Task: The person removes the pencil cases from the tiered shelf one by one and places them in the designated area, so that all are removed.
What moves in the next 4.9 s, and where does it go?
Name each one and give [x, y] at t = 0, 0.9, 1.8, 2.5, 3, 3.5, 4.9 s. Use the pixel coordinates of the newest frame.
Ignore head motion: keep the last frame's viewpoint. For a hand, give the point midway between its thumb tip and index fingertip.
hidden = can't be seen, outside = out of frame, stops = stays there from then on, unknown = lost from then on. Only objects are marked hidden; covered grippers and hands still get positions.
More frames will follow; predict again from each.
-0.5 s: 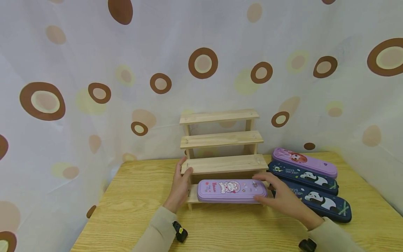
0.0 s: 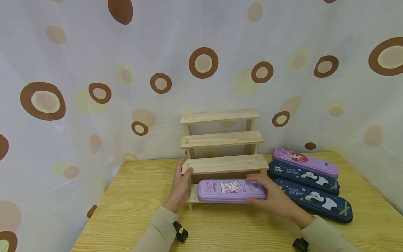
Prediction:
purple pencil case with white bunny print: [232, 190] [232, 190] [247, 192] [267, 195] [284, 200] [302, 207] [315, 222]
right hand: [248, 187] [244, 188] [259, 190] [279, 196] [297, 200] [314, 207] [329, 218]

